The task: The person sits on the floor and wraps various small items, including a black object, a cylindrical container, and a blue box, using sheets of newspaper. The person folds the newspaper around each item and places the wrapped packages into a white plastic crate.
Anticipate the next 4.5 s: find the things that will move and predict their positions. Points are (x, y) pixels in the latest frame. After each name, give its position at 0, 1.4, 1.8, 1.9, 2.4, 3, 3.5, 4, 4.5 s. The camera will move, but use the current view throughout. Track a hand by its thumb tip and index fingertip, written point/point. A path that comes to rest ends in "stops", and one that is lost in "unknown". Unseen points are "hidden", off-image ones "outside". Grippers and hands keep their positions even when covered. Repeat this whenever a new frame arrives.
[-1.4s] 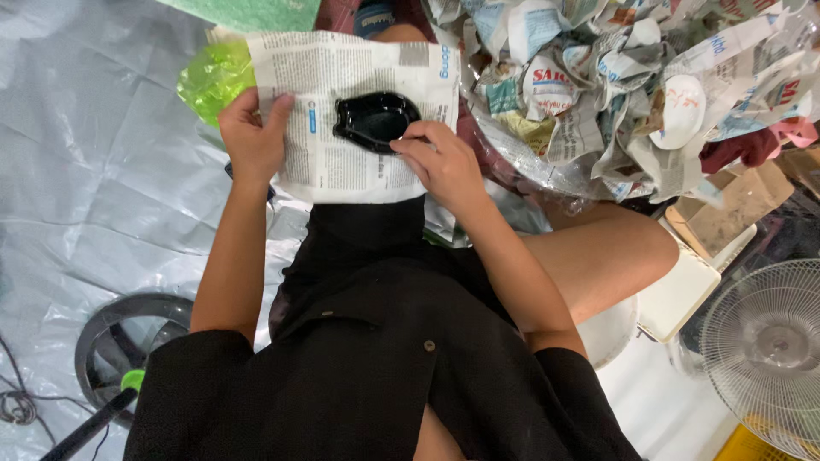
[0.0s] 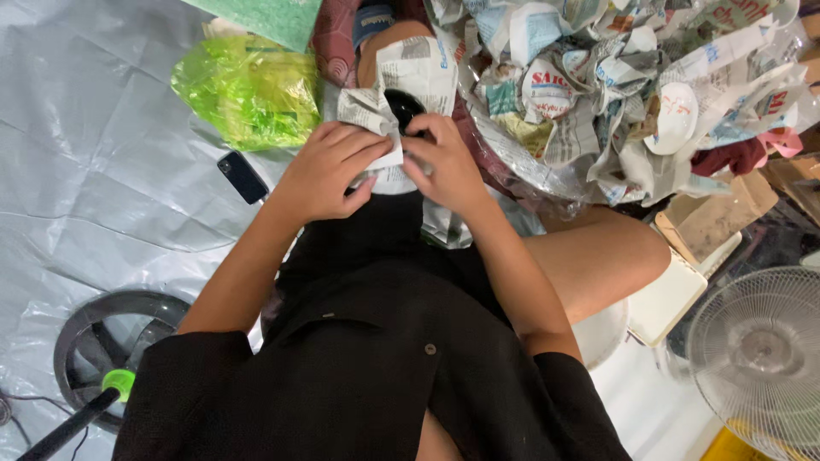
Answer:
newspaper sheet with blue heading: (395, 113) (405, 105) (396, 104) (400, 101) (394, 118) (383, 116) (385, 117) (492, 92) outside
left hand: (372, 182)/(390, 145) (371, 153)/(372, 138) (423, 83)/(432, 37) (422, 84)/(424, 59) (381, 163)/(393, 134) (376, 136)/(382, 128) (388, 137)/(383, 86) (469, 110)/(478, 61) (542, 80)/(554, 34)
right hand: (405, 166)/(400, 144) (394, 169)/(384, 143) (393, 162)/(381, 138) (398, 161)/(387, 140) (395, 161)/(395, 141) (399, 145)/(388, 122) (412, 151)/(399, 135) (503, 145)/(503, 129) (661, 2)/outside

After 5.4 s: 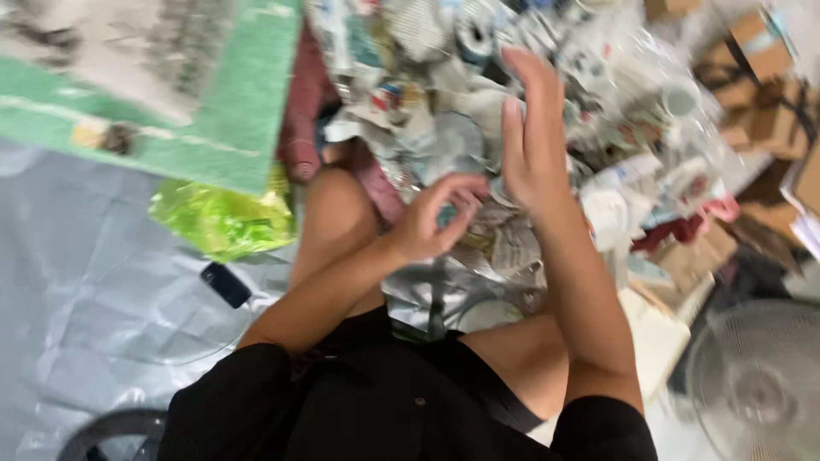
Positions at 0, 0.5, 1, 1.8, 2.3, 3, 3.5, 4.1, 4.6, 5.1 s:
newspaper sheet with blue heading: (548, 69) (535, 55) (535, 55) (535, 55) hidden hidden hidden hidden hidden hidden
newspaper sheet with pale blue panel: hidden hidden hidden outside (471, 229) (509, 248) (521, 254) (507, 241) (499, 227) (535, 226)
left hand: (469, 216)/(477, 185) (255, 172)/(253, 152) outside outside (482, 264)/(497, 210) (494, 224)/(500, 224) (503, 252)/(497, 247) (478, 197)/(471, 200) (468, 180)/(459, 184) (472, 191)/(457, 182)
right hand: (509, 107)/(508, 68) (318, 232)/(329, 177) (291, 249)/(295, 211) (302, 224)/(297, 195) (471, 253)/(468, 240) (538, 260)/(533, 263) (515, 269)/(534, 258) (512, 275)/(518, 280) (547, 275)/(569, 269) (569, 276)/(580, 270)

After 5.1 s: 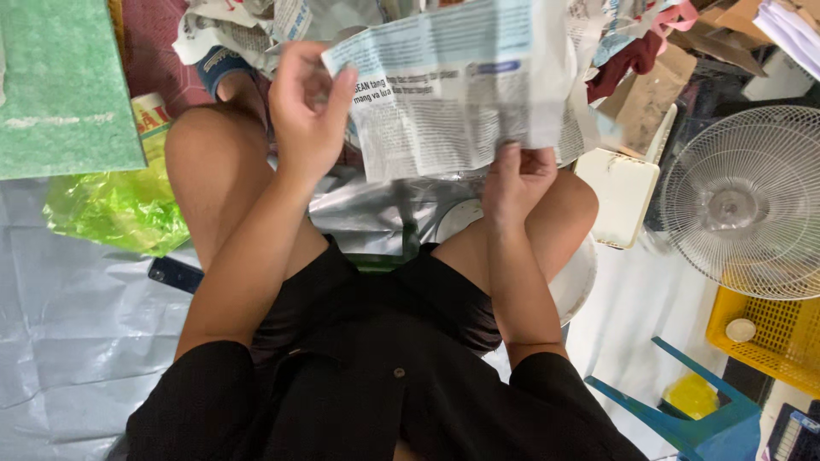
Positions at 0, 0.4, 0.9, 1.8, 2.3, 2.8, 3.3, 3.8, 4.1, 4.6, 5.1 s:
white cup with black characters: hidden hidden hidden hidden hidden hidden (330, 322) (338, 356) (242, 271) (298, 121) (303, 137)
newspaper sheet with pale blue panel: (451, 92) (464, 124) (487, 137) (436, 189) (413, 182) (390, 200) (321, 184) (263, 167) (278, 71) (243, 144) (245, 107)
left hand: (350, 73)/(330, 67) (450, 189)/(445, 119) (397, 144)/(412, 135) (408, 145)/(419, 141) (433, 150)/(442, 144) (415, 146)/(424, 139) (290, 139)/(283, 129) (225, 113)/(245, 72) outside (168, 59)/(178, 47) (175, 19)/(171, 0)
right hand: (512, 141)/(522, 129) (446, 188)/(474, 175) (496, 179)/(517, 135) unknown

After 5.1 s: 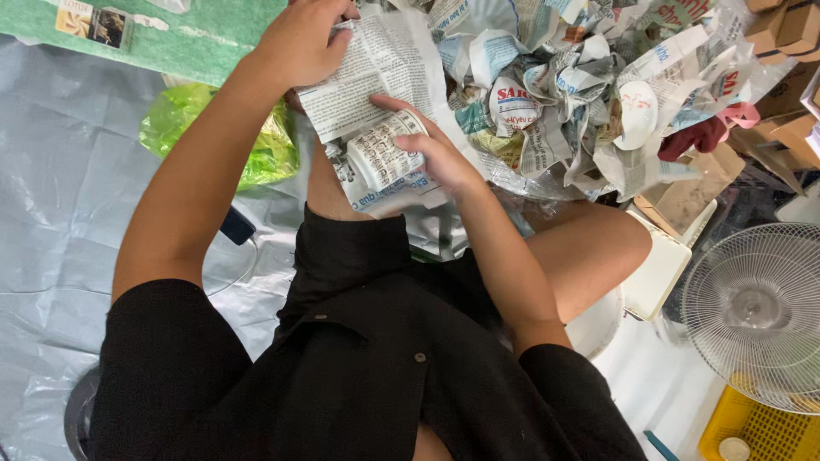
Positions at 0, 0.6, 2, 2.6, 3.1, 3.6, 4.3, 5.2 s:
white cup with black characters: (387, 151) (381, 157) (356, 157) (356, 153) (358, 153) (363, 166) (373, 200) hidden
newspaper sheet with pale blue panel: (374, 109) (354, 182) (324, 208) (352, 193) (362, 196) (369, 201) (374, 211) (368, 229)
left hand: (347, 31)/(348, 18) (363, 105)/(359, 89) (335, 124)/(335, 111) (359, 102)/(358, 102) (349, 183)/(353, 114) (353, 190)/(356, 134) (360, 214)/(365, 182) (355, 232)/(362, 181)
right hand: (397, 141)/(376, 101) (388, 177)/(388, 126) (365, 195)/(373, 140) (368, 189)/(373, 133) (377, 191)/(374, 138) (381, 207)/(420, 110) (391, 210)/(385, 184) (377, 240)/(375, 210)

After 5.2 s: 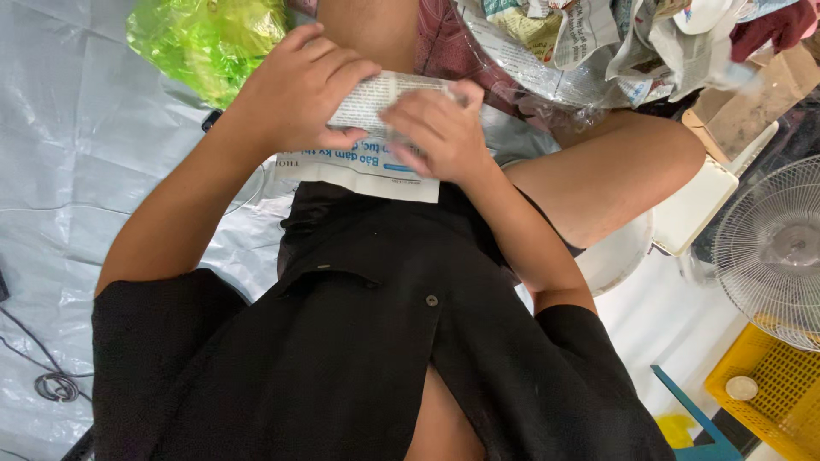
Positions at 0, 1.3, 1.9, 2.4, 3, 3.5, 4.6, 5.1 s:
newspaper sheet with pale blue panel: (372, 131) (370, 110) (361, 142) (355, 135) (351, 137) (363, 139) outside hidden
left hand: (357, 135)/(368, 69) (357, 143)/(348, 79) (357, 178)/(348, 136) (357, 170)/(327, 108) (358, 169)/(330, 107) (348, 149)/(353, 101) outside outside
right hand: (382, 147)/(381, 105) (381, 143)/(373, 104) (393, 147)/(378, 138) (390, 156)/(393, 104) (394, 144)/(391, 121) (402, 175)/(410, 168) (590, 14)/outside unknown

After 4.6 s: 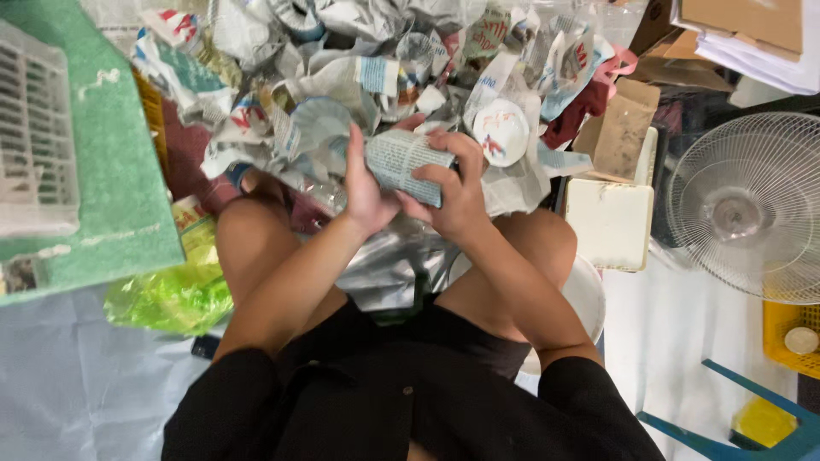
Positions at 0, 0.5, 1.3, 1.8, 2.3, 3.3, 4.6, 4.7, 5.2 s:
folded newspaper sheet: hidden hidden hidden hidden hidden outside (428, 233) (414, 225) (405, 214)
left hand: (350, 126)/(419, 120) (386, 173)/(398, 125) (387, 209)/(402, 175) (209, 283)/(215, 270) outside outside (408, 237)/(409, 219) (390, 226)/(391, 211) (350, 192)/(338, 190)

